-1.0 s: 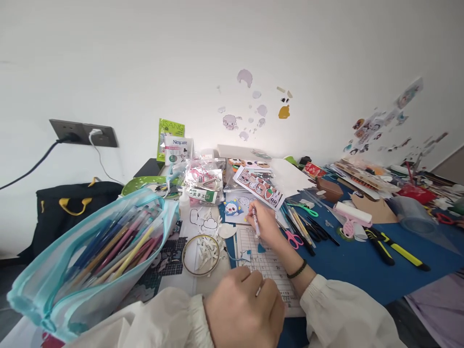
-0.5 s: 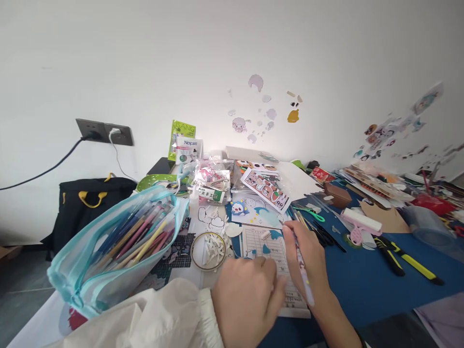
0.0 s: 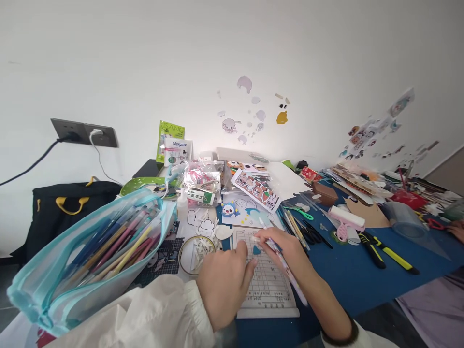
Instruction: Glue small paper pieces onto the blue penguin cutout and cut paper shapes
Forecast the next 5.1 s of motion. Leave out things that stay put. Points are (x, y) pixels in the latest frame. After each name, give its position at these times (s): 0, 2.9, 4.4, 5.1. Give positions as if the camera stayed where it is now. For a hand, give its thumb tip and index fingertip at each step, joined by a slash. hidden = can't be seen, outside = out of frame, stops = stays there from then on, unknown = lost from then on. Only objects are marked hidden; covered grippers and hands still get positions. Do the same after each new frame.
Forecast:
blue paper tail piece: (242, 256) (242, 256) (242, 256) (254, 258)
right hand: (260, 241)/(258, 248) (270, 248)/(269, 259) (251, 244)/(245, 237) (256, 238)/(250, 235)

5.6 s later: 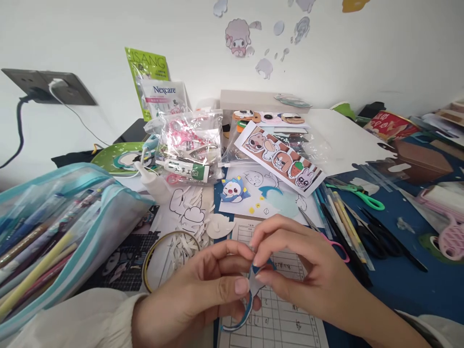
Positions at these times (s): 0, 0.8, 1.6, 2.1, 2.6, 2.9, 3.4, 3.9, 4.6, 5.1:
blue paper tail piece: (253, 284) (249, 273) (252, 273) (252, 275) stops
white backing paper scrap: (255, 282) (263, 282) (285, 248) (274, 256) (307, 203) (323, 197) (306, 203) hidden hidden hidden
left hand: (257, 283)/(257, 260) (252, 279)/(254, 253) (252, 282)/(261, 252) (246, 278)/(258, 264) (242, 311)/(254, 312) unknown
right hand: (255, 270)/(256, 273) (256, 277)/(259, 287) (283, 241)/(279, 241) (274, 250)/(265, 246) (312, 197)/(309, 197) (327, 194)/(324, 194) (312, 195)/(312, 198) (274, 207)/(268, 211) (251, 209)/(249, 215) (267, 196)/(262, 199)

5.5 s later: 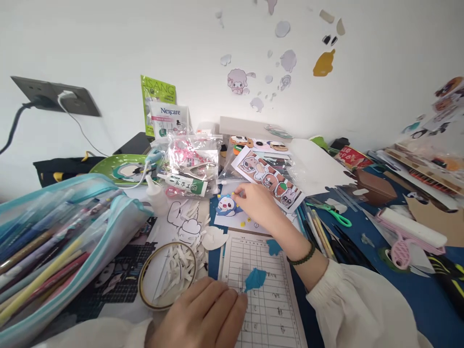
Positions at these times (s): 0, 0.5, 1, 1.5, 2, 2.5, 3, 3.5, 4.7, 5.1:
blue penguin cutout: (228, 205) (229, 203) (232, 202) (233, 200) (242, 196) (364, 310) (387, 339) outside (322, 317) (346, 340)
left hand: (240, 313)/(250, 300) (238, 317)/(248, 303) (238, 308)/(248, 301) (238, 309)/(247, 300) (242, 322)/(248, 307) (241, 313)/(242, 300) outside unknown
right hand: (231, 194)/(236, 196) (238, 198)/(236, 202) (240, 196)/(237, 199) (243, 195)/(240, 199) (249, 191)/(252, 199) (361, 296)/(359, 300) (399, 332)/(367, 326) (343, 329)/outside (356, 332)/(342, 317) (360, 328)/(354, 325)

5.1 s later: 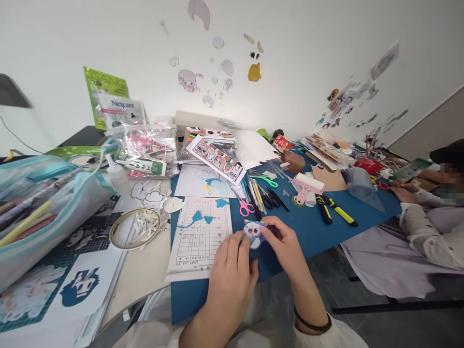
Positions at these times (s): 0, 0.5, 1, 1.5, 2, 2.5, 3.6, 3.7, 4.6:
blue penguin cutout: (253, 233) (247, 209) (245, 209) (247, 219) (245, 215) (244, 218) (243, 216) (244, 218) hidden
left hand: (249, 254)/(250, 238) (251, 253)/(247, 241) (242, 253)/(249, 248) (249, 256)/(253, 249) (267, 243)/(250, 226) (268, 250)/(250, 227) (277, 263)/(251, 220) (276, 262)/(251, 219) (278, 269)/(255, 232)
right hand: (260, 224)/(261, 228) (246, 199)/(240, 196) (249, 197)/(244, 195) (255, 209)/(254, 215) (256, 209)/(251, 211) (267, 218)/(260, 221) (268, 234)/(253, 219) (272, 230)/(259, 212) (216, 217)/(207, 213)

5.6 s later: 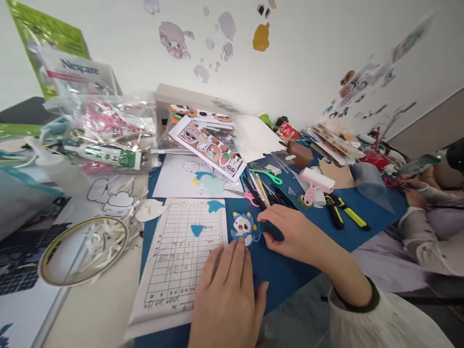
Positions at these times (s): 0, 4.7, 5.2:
left hand: (262, 277)/(250, 248) (273, 280)/(257, 242) (273, 280)/(257, 242)

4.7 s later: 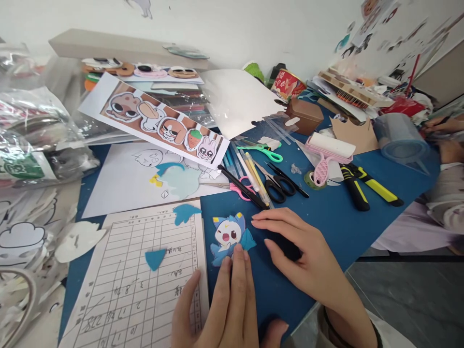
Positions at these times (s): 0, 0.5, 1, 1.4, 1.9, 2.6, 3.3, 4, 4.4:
blue penguin cutout: (229, 238) (229, 237) (230, 238) (228, 241) (232, 233) (242, 227) (238, 229) (229, 238) (229, 239)
left hand: (276, 313)/(250, 260) (277, 313)/(250, 259) (281, 301)/(255, 257) (292, 306)/(256, 252) (294, 301)/(259, 254) (289, 275)/(269, 246) (289, 280)/(265, 247) (284, 307)/(256, 256) (286, 306)/(255, 256)
right hand: (268, 236)/(249, 231) (276, 238)/(251, 245) (275, 242)/(252, 248) (272, 234)/(253, 242) (166, 189)/(159, 193) (158, 183)/(157, 191) (149, 185)/(157, 200) (278, 214)/(273, 223) (277, 237)/(264, 241)

